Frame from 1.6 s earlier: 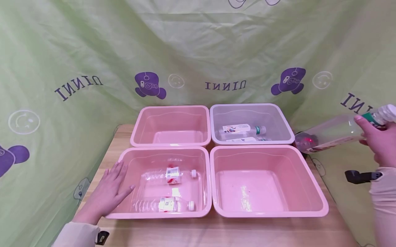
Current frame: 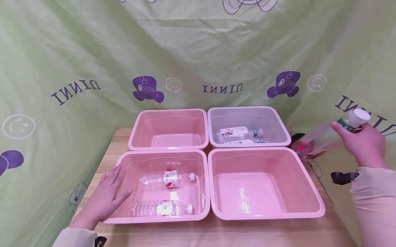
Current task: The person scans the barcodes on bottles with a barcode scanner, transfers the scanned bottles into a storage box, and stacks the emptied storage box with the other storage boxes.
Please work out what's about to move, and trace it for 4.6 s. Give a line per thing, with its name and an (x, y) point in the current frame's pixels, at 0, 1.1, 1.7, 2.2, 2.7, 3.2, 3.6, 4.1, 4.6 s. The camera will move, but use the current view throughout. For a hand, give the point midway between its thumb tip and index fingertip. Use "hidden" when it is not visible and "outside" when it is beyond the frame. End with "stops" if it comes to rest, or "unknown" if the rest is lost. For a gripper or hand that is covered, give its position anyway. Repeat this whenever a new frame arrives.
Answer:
large clear bottle with green neck band: (328, 136) (302, 118) (264, 127) (250, 127) (239, 132) stops
left hand: (127, 180) (127, 181) (127, 180) (130, 179) (130, 178) (132, 187) stops
right hand: (347, 129) (321, 108) (286, 117) (269, 119) (257, 124) (230, 134) (192, 147) (168, 180) (169, 208)

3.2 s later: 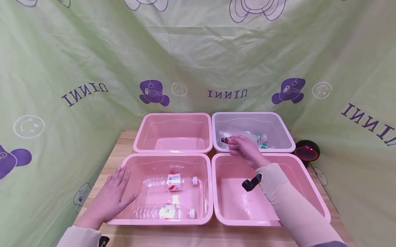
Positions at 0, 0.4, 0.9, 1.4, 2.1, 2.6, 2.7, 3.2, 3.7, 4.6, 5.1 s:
small clear bottle with red and white label: (165, 212) (165, 212) (165, 212) (165, 212) (160, 216) (160, 212) (159, 213) (157, 202) (155, 187) (158, 191) (177, 168)
right hand: (231, 138) (193, 149) (167, 179) (166, 206) (169, 217) (168, 214) (168, 216) (164, 200) (163, 170) (158, 180) (185, 151)

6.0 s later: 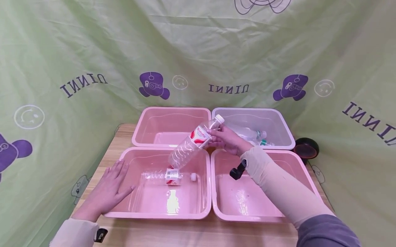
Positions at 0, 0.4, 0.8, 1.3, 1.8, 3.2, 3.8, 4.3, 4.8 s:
small clear bottle with red and white label: (194, 143) (198, 153) (187, 186) (188, 200) (190, 192) (227, 137) (264, 133) (303, 139) (341, 146)
right hand: (208, 129) (206, 140) (187, 177) (183, 204) (183, 186) (246, 127) (289, 122) unknown

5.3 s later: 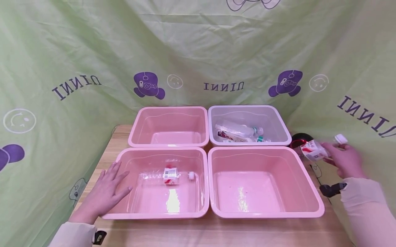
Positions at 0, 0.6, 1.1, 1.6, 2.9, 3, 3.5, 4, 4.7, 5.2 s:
small clear bottle with red and white label: (312, 150) (306, 151) (325, 125) (266, 115) (178, 129) (176, 128) (173, 129) (172, 133) (176, 138) (176, 138)
right hand: (326, 146) (318, 147) (348, 119) (287, 110) (195, 123) (193, 123) (190, 125) (191, 127) (168, 159) (169, 182)

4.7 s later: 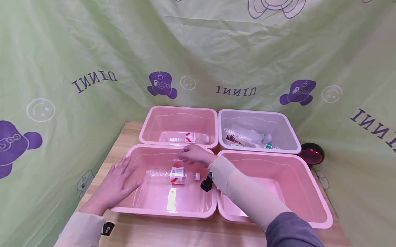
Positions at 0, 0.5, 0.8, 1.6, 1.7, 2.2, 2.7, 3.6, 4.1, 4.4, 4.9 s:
small clear bottle with red and white label: (173, 176) (169, 177) (168, 179) (155, 179) (153, 179) (154, 182) (153, 181) (177, 170) (169, 178) (172, 180) (174, 174)
right hand: (177, 157) (176, 181) (178, 185) (164, 172) (159, 172) (152, 175) (155, 169) (170, 160) (169, 178) (169, 182) (171, 172)

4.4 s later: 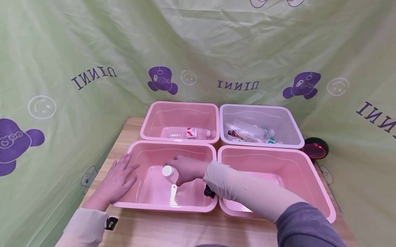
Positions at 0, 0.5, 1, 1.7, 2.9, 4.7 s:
small clear bottle with red and white label: (173, 176) (175, 171) (198, 142) (222, 130) (266, 131) hidden
right hand: (170, 179) (172, 168) (210, 132) (238, 121) (287, 125) unknown

